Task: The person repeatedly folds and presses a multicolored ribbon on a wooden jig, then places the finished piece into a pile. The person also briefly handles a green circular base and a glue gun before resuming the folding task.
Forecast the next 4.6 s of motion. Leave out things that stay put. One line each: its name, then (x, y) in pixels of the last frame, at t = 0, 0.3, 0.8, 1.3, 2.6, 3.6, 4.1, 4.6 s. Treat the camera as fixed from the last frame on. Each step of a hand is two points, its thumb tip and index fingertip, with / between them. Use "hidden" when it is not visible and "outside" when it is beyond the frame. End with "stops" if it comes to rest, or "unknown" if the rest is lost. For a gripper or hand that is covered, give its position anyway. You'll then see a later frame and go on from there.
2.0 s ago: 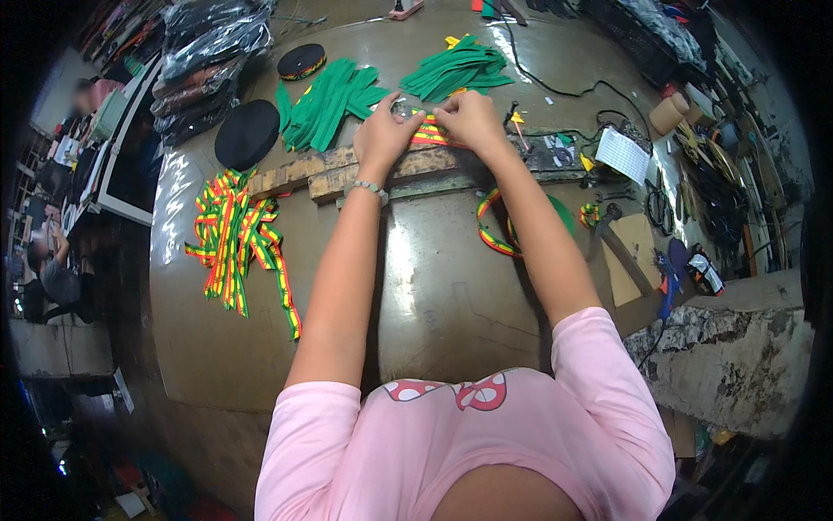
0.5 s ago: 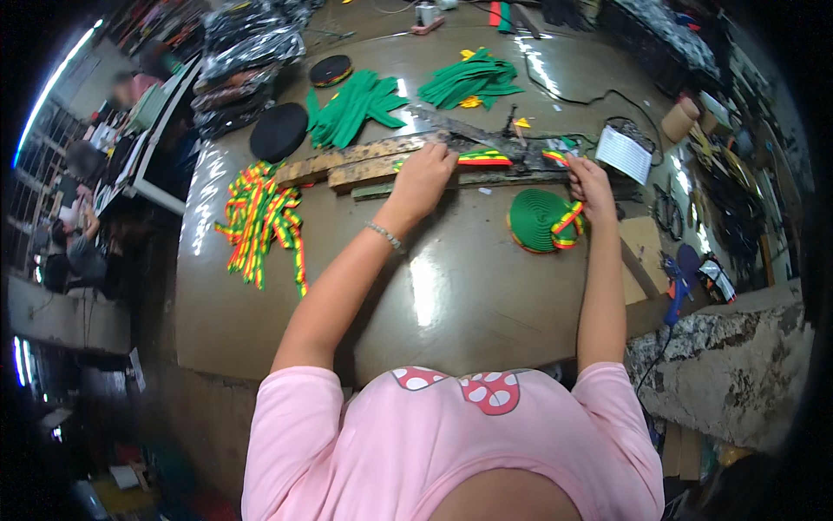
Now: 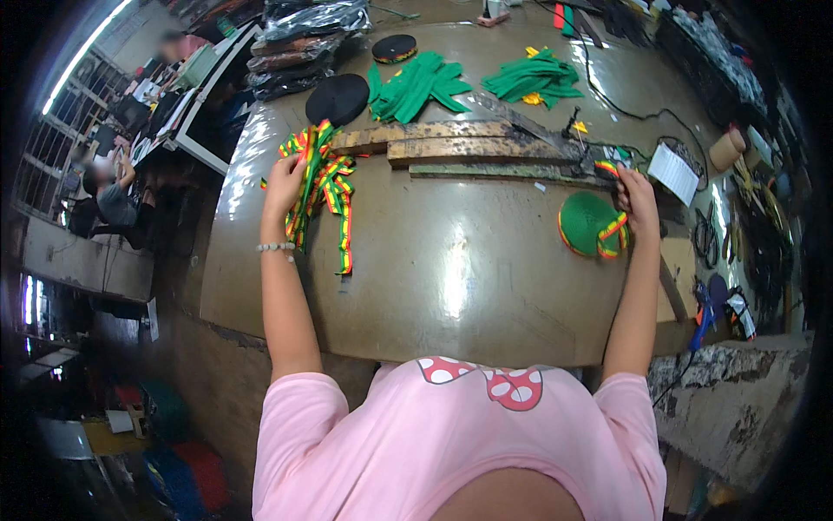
green roll of striped ribbon: (592, 223) (592, 223) (595, 231) (584, 243) (593, 252) stops
long red-yellow-green ribbon: (613, 171) (648, 174) (654, 322) (608, 264) (594, 351) (595, 347) (614, 352) (614, 352)
bunch of striped ribbon strips: (305, 156) (314, 176) stops
left hand: (307, 159)/(305, 156) (408, 156)/(405, 138) (593, 261)/(617, 221) (583, 272)/(605, 230) (583, 275)/(592, 245) (588, 277)/(593, 243) stops
right hand: (620, 166)/(620, 177) (659, 174)/(652, 179) (724, 346)/(689, 343) (607, 276)/(619, 263) (597, 413)/(602, 414) (588, 389)/(581, 388) (582, 424)/(583, 420) (568, 418)/(566, 418)

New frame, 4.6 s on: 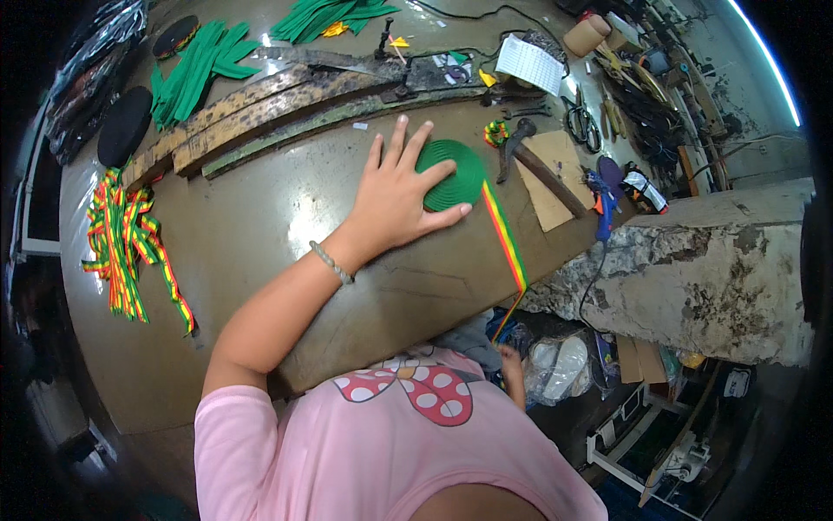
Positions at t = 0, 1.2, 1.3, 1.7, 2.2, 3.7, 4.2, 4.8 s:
green roll of striped ribbon: (449, 176) (446, 168) (454, 159) (446, 159) (471, 185) (448, 214) stops
long red-yellow-green ribbon: (513, 260) (510, 261) (522, 250) (495, 260) (504, 254) (501, 248) (503, 254) (580, 312)
left hand: (461, 212)/(447, 167) (461, 205)/(445, 157) (461, 203)/(445, 156) (460, 204)/(446, 155) (480, 183)/(474, 140) outside outside (563, 322)/(558, 279)
right hand: (496, 341)/(494, 342) (512, 315)/(503, 323) (504, 340)/(504, 351) (502, 310)/(497, 307) (525, 352)/(534, 357) (505, 274)/(512, 246) (507, 282)/(514, 250) (630, 324)/(545, 302)

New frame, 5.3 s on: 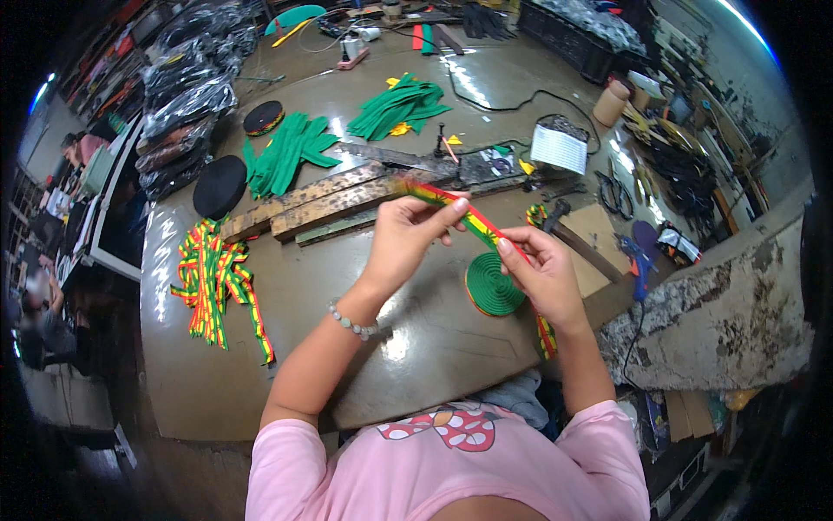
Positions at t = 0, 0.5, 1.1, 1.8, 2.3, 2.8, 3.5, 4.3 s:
long red-yellow-green ribbon: (476, 221) (459, 271) (416, 189) (432, 158) (390, 130) (387, 148) (474, 138) (435, 147)
left hand: (466, 208)/(467, 200) (420, 231)/(426, 231) (383, 173)/(374, 177) (371, 153)/(350, 170) (365, 159)/(355, 167) (371, 155)/(353, 172) stops
right hand: (502, 247)/(494, 238) (466, 222)/(437, 259) (436, 194)/(438, 208) (481, 157)/(492, 167) (398, 127)/(401, 130) (387, 142)/(402, 142) (471, 137)/(480, 148) (461, 144)/(475, 152)

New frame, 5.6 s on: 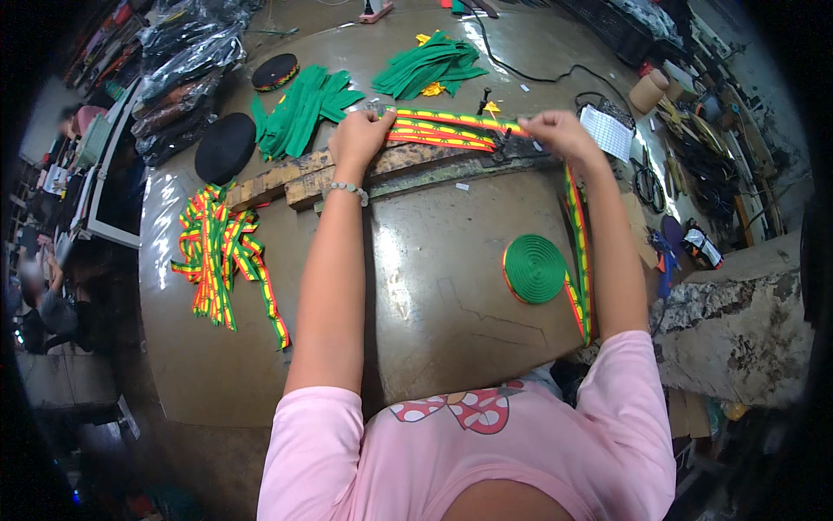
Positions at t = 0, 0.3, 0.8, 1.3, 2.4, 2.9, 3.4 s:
long red-yellow-green ribbon: (482, 124) (514, 147) (517, 145) (528, 138) (411, 113) (512, 143) (402, 108)
bunch of striped ribbon strips: (440, 135) (437, 133) (438, 139) (388, 140) (217, 250) stops
bunch of striped ribbon strips: hidden hidden hidden hidden hidden (441, 119) (404, 123)
left hand: (395, 112)/(379, 132) (391, 114)/(375, 135) (443, 159)/(433, 125) (369, 155)/(365, 142) (402, 116)/(359, 106) (401, 116)/(356, 106) (390, 125)/(363, 98)
right hand: (515, 123)/(525, 135) (517, 139)/(522, 151) (521, 136)/(524, 148) (534, 131)/(535, 142) (419, 107)/(429, 104) (511, 140)/(517, 151) (402, 101)/(407, 99)

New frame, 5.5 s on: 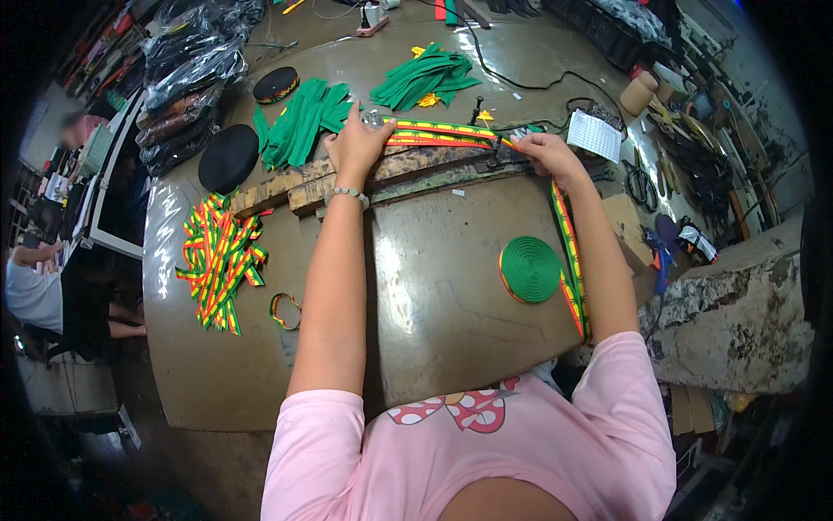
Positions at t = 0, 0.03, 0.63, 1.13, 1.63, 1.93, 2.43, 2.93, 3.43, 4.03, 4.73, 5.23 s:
long red-yellow-green ribbon: (513, 145) (512, 145) (405, 120) (470, 121) (512, 151) (510, 150) (516, 148) (514, 150) (523, 123) (401, 121) (463, 130) (439, 99)
bunch of striped ribbon strips: (440, 137) (439, 137) (416, 139) (437, 140) (431, 140) (436, 147) (418, 157) (424, 124) (207, 240) (219, 253) stops
left hand: (396, 124)/(355, 104) (396, 124)/(355, 104) (394, 129)/(361, 109) (397, 125)/(352, 108) (385, 132)/(352, 109) (407, 149)/(391, 111) (416, 169)/(422, 159) (407, 140)/(400, 142) (213, 250)/(214, 252) (358, 130)/(337, 118) (399, 121)/(361, 111) (394, 132)/(362, 102)
right hand: (510, 138)/(518, 152) (511, 141)/(519, 155) (402, 113)/(415, 115) (496, 117)/(508, 126) (516, 144)/(519, 154) (515, 145)/(517, 155) (522, 142)/(524, 152) (521, 143)/(523, 154) (528, 119)/(526, 128) (404, 116)/(415, 118) (510, 132)/(519, 147) (451, 100)/(456, 104)

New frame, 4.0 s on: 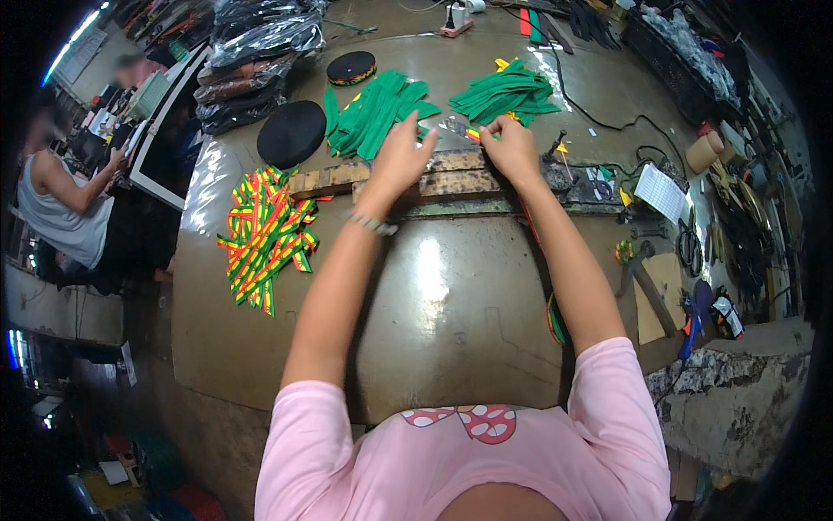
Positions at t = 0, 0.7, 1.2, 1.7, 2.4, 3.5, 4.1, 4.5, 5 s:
long red-yellow-green ribbon: (478, 134) (538, 157) (523, 123) (482, 136) (587, 165) (574, 180) (480, 133) (499, 137) (573, 189)
bunch of striped ribbon strips: hidden hidden (513, 162) (498, 156) (511, 156) (512, 157) (490, 155) (508, 162) (505, 158)
left hand: (435, 136)/(414, 117) (476, 134)/(438, 114) (469, 145)/(442, 106) (474, 139)/(441, 108) (471, 139)/(442, 110) (471, 133)/(441, 114) stops
right hand: (481, 130)/(491, 134) (583, 171)/(588, 187) (535, 128)/(538, 132) (486, 133)/(501, 136) (587, 161)/(589, 168) (571, 180)/(577, 194) (480, 123)/(485, 124) (513, 131)/(523, 134) (576, 181)/(579, 191)

